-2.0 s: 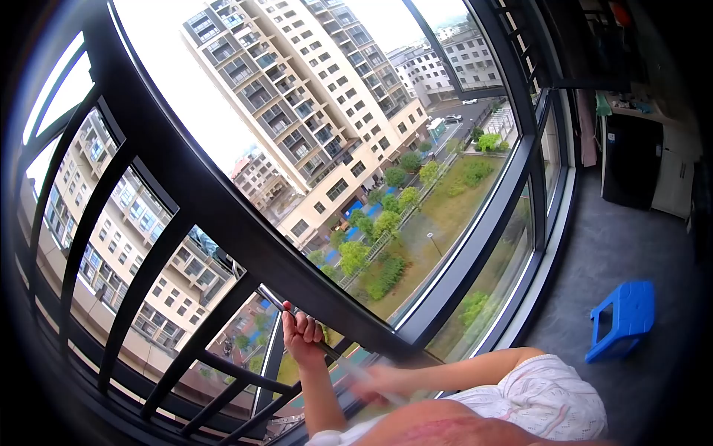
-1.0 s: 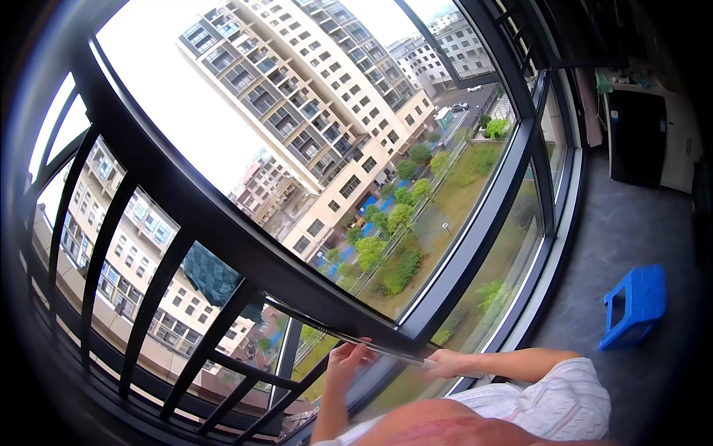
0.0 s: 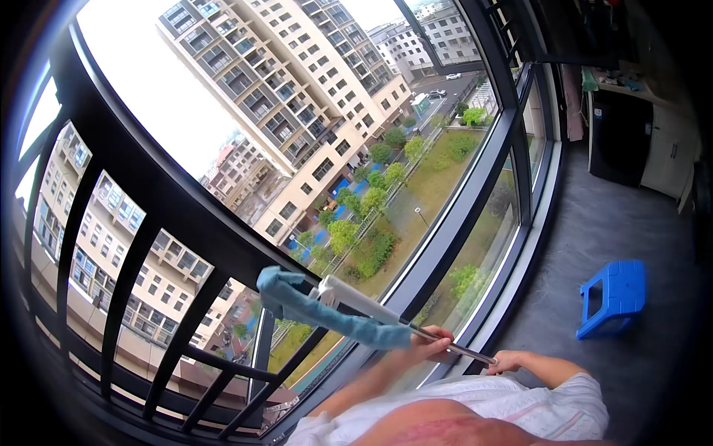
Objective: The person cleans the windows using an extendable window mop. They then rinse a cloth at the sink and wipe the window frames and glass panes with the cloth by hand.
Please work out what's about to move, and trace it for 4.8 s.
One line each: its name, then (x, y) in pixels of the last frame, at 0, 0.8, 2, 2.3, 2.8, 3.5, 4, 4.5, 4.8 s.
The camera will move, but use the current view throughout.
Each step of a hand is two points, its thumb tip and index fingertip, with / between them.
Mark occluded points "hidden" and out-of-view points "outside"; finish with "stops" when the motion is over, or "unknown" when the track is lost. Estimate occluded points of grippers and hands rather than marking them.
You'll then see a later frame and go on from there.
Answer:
window mop with teal cloth head: (379, 312) (442, 111) (394, 63) (360, 60) (403, 59) (406, 86) (360, 177) outside (429, 107)
left hand: (449, 340)/(451, 340) (248, 277)/(241, 264) (204, 266)/(206, 294) stops
right hand: (485, 375)/(493, 376) (460, 268)/(463, 272) (418, 152)/(428, 148) (376, 117)/(387, 112) (422, 129)/(433, 128) (446, 191)/(453, 188) (442, 294)/(450, 287) (398, 29)/(407, 39) (434, 163)/(443, 162)

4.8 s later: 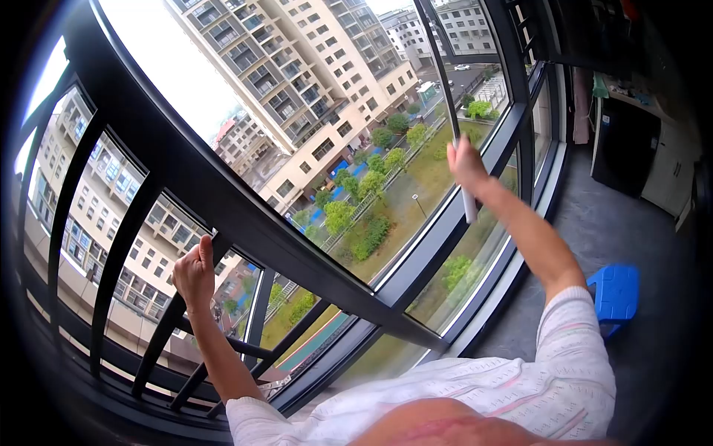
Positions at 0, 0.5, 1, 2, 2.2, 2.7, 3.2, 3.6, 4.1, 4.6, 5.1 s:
window mop with teal cloth head: (446, 89) (365, 98) (400, 228) (459, 259) (460, 256) (517, 161) (502, 211) (491, 178) (484, 203) (508, 200) (513, 224)
left hand: (205, 236)/(205, 265) (207, 236)/(205, 266) (207, 238)/(206, 268) (201, 238)/(197, 247) (201, 240)/(200, 255) (205, 239)/(200, 241) (204, 234)/(204, 255) (203, 237)/(202, 246) (203, 238)/(196, 238) (203, 237)/(188, 237) (430, 291)/(422, 283)
right hand: (447, 145)/(456, 145) (383, 154)/(393, 147) (472, 315)/(478, 309) (503, 361)/(510, 356) (504, 360)/(510, 356) (512, 202)/(515, 209) (493, 286)/(496, 290) (474, 221)/(480, 227) (483, 297)/(485, 302) (503, 240)/(507, 246) (520, 287)/(523, 286)

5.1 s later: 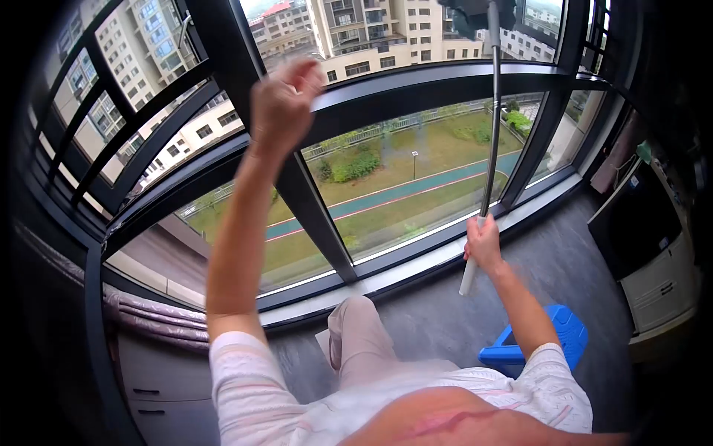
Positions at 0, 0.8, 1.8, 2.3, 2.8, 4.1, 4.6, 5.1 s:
window mop with teal cloth head: (496, 123) (463, 119) (569, 105) hidden outside hidden outside hidden
left hand: (318, 71)/(317, 63) (480, 158)/(477, 167) unknown
right hand: (469, 217)/(474, 221) (486, 308)/(491, 281) (580, 251)/(592, 222) unknown

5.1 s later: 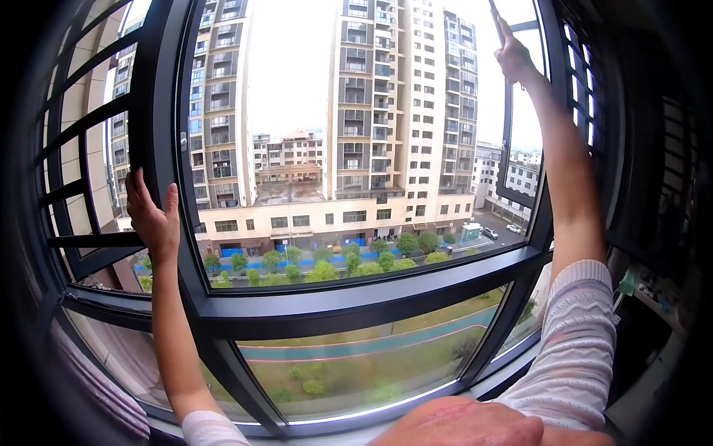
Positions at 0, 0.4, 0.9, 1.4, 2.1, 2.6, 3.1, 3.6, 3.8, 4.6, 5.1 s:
window mop with teal cloth head: (496, 17) (498, 98) (490, 211) (502, 231) (529, 290) (517, 307) (517, 319) (554, 262) (558, 259) (567, 335) (597, 357)
left hand: (167, 183)/(139, 168) (162, 184)/(138, 168) (164, 190)/(138, 171) (187, 212)/(163, 180) (531, 332)/(524, 321) (517, 347)/(514, 342) (519, 351)/(517, 349) (558, 266)/(557, 263) (562, 240)/(560, 236) (582, 370)/(579, 366) (578, 375)/(577, 375)
right hand: (500, 50)/(503, 17) (496, 212)/(507, 176) (456, 377)/(476, 352) (485, 398)/(504, 371) (511, 437)/(527, 412) outside/(511, 422) (504, 443)/(520, 420) (543, 369)/(556, 344) (544, 345)/(557, 319) (561, 408)/(563, 405) (583, 399)/(582, 403)

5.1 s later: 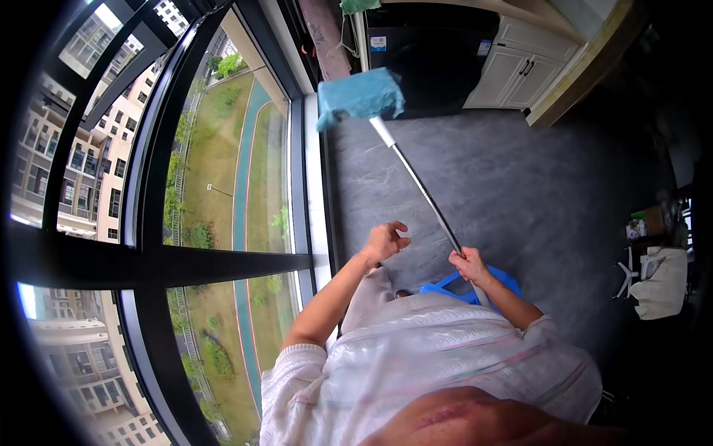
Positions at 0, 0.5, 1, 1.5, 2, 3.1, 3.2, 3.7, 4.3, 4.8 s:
window mop with teal cloth head: (410, 169) (464, 91) (488, 39) outside outside stops
white cloth: outside outside outside hidden hidden (410, 58) (410, 67) (412, 95) hidden hidden
left hand: (407, 241)/(404, 232) (377, 159)/(376, 158) (415, 48)/(412, 50) outside outside (401, 43)/(404, 46) (396, 48)/(404, 53) (435, 86)/(428, 93) (521, 76)/(515, 81) (534, 27)/(530, 29)
right hand: (450, 256)/(454, 261) (476, 164)/(478, 171) (502, 80)/(504, 86) (460, 2)/(465, 3) (473, 1)/(474, 3) (405, 53)/(395, 48) (402, 61)/(395, 57) (429, 74)/(405, 74) (517, 72)/(514, 76) (520, 23)/(517, 19)

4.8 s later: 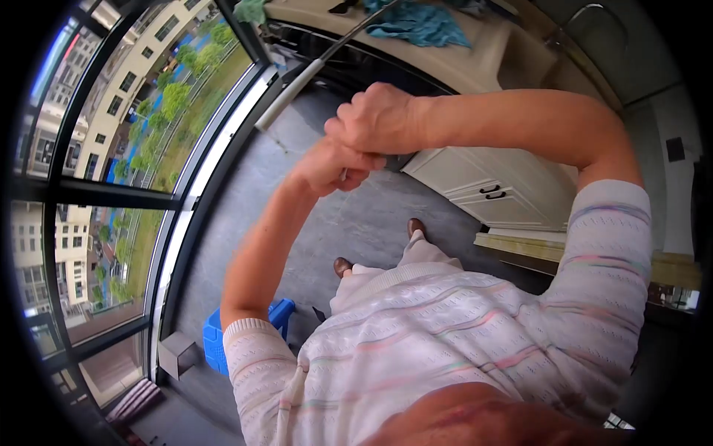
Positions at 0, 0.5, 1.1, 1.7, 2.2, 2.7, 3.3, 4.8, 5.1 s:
white cloth: hidden hidden hidden hidden (510, 90) (315, 208) (174, 270) (97, 267) (61, 251)
left hand: (379, 162)/(354, 163) (549, 91)/(540, 88) (552, 104)/(548, 100) (544, 83)/(539, 80) (511, 95)/(506, 93) (299, 193)/(305, 186) (162, 303)/(160, 295) (84, 275)/(85, 275) (73, 261)/(74, 259)
right hand: (357, 136)/(349, 124) (555, 91)/(547, 76) (551, 88)/(551, 85) (542, 96)/(545, 98) (528, 89)/(520, 84) (323, 214)/(306, 203) (155, 252)/(162, 256) (89, 265)/(96, 263) (43, 232)/(42, 238)

